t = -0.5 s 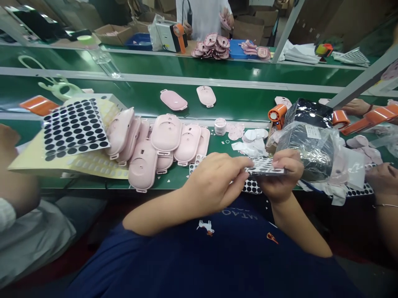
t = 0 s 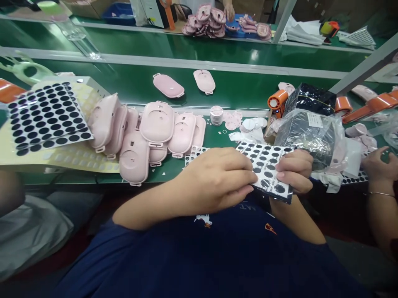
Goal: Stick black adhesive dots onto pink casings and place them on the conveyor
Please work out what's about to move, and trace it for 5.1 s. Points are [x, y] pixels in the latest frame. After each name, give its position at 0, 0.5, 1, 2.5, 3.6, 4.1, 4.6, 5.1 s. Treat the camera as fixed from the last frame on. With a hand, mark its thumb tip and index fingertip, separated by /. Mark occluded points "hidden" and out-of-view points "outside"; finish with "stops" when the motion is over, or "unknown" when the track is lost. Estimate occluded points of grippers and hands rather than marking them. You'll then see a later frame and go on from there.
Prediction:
sheet of black adhesive dots: [264, 168] [255, 163] [251, 176] [259, 157] [236, 123] [232, 156] [228, 158] [219, 164]
left hand: [252, 184]/[254, 183] [246, 176]/[250, 180] [245, 180]/[249, 180] [251, 159]/[249, 162] [219, 144]/[217, 151] [226, 142]/[225, 141] [219, 151]/[222, 152] [216, 150]/[218, 149]

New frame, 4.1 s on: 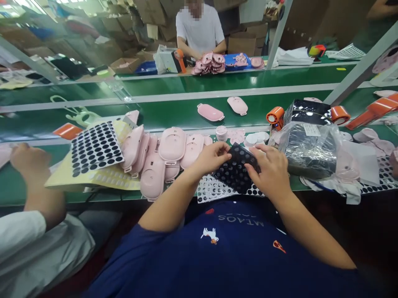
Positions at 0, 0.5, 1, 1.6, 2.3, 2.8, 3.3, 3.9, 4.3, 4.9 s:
sheet of black adhesive dots: [236, 168] [235, 171] [226, 177] [231, 175] [237, 174] [229, 175] [238, 169] [227, 170] [230, 170] [227, 177]
left hand: [230, 156]/[229, 155] [226, 165]/[228, 166] [223, 165]/[225, 163] [221, 169]/[224, 162] [225, 172]/[231, 163] [223, 165]/[223, 163] [231, 167]/[232, 168] [219, 159]/[220, 161] [226, 162]/[227, 165] [227, 160]/[229, 163]
right hand: [246, 165]/[245, 154] [227, 189]/[224, 175] [232, 181]/[230, 169] [231, 195]/[223, 181] [226, 197]/[219, 183] [237, 183]/[231, 178] [229, 187]/[226, 175] [228, 187]/[225, 174] [224, 189]/[222, 173] [231, 177]/[227, 165]

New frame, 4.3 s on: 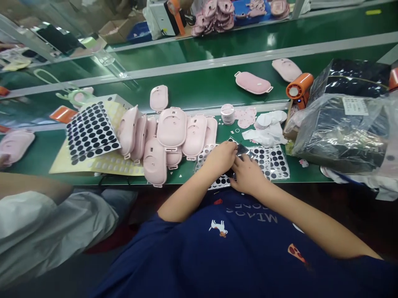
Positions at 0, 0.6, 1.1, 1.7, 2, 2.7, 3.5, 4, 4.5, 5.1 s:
sheet of black adhesive dots: [237, 158] [234, 166] [234, 150] [239, 150] [231, 153] [233, 154] [239, 161] [247, 156] [246, 152] [232, 148]
black perforated sticker waste film: hidden hidden hidden hidden hidden hidden hidden hidden [263, 149] [272, 153]
left hand: [232, 149]/[233, 152] [233, 147]/[236, 150] [226, 136]/[229, 136] [232, 144]/[235, 145] [224, 140]/[226, 140] [225, 141]/[226, 141] [247, 153]/[243, 152] [241, 155]/[245, 145] [247, 156]/[241, 132] [230, 147]/[231, 142]
right hand: [230, 179]/[228, 160] [238, 166]/[234, 152] [234, 168]/[229, 158] [228, 178]/[224, 162] [235, 175]/[231, 163] [237, 181]/[234, 166] [241, 178]/[238, 172] [244, 154]/[246, 164] [250, 156]/[256, 166] [273, 146]/[271, 151]

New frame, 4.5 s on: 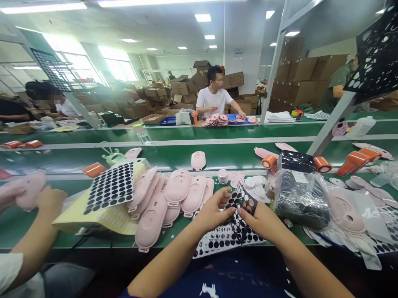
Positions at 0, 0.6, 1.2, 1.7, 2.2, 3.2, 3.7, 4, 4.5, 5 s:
sheet of black adhesive dots: [235, 205] [224, 202] [223, 200] [232, 213] [236, 214] [239, 215] [240, 217] [240, 218] [241, 219] [232, 223]
black perforated sticker waste film: [246, 203] [251, 205] [246, 196] [226, 213] [233, 212] [238, 211] [239, 214] [239, 216] [240, 218] [231, 221]
left hand: [235, 208]/[231, 190] [223, 200]/[224, 197] [224, 199]/[225, 196] unknown
right hand: [237, 208]/[243, 218] [250, 199]/[252, 204] [260, 192]/[246, 200] [246, 206]/[248, 194] [244, 211]/[242, 211] [242, 228]/[243, 219] [218, 139]/[216, 127] unknown

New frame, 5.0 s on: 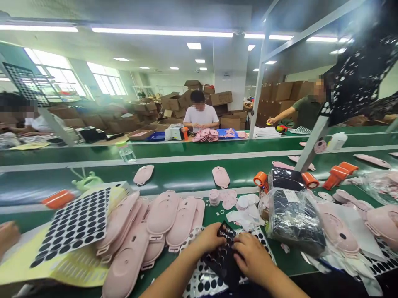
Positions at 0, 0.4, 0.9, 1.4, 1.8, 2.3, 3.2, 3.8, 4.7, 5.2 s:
sheet of black adhesive dots: [225, 255] [227, 259] [229, 255] [219, 238] [222, 235] [220, 238] [215, 233] [220, 244] [221, 238] [223, 240]
black perforated sticker waste film: [225, 252] [228, 256] [231, 252] [219, 236] [228, 233] [219, 236] [238, 234] [221, 241] [220, 232] [222, 236]
right hand: [236, 256]/[229, 251] [233, 271]/[226, 252] [240, 254]/[232, 251] [234, 265]/[231, 250] [224, 269]/[222, 253] [227, 276]/[221, 255] [232, 277]/[226, 265] [236, 254]/[231, 248] [239, 256]/[233, 253] [224, 273]/[217, 266]

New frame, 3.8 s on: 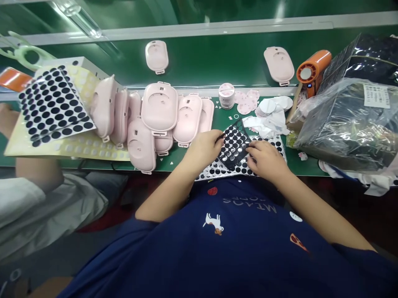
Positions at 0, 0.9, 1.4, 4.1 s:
sheet of black adhesive dots: [234, 147] [235, 141] [238, 143] [240, 142]
black perforated sticker waste film: [234, 145] [235, 136] [237, 140] hidden
left hand: [221, 141]/[224, 144] [220, 133]/[223, 135] [221, 138]/[224, 139] [241, 155]/[253, 144]
right hand: [249, 156]/[244, 150] [253, 158]/[246, 155] [235, 167]/[228, 161] unknown

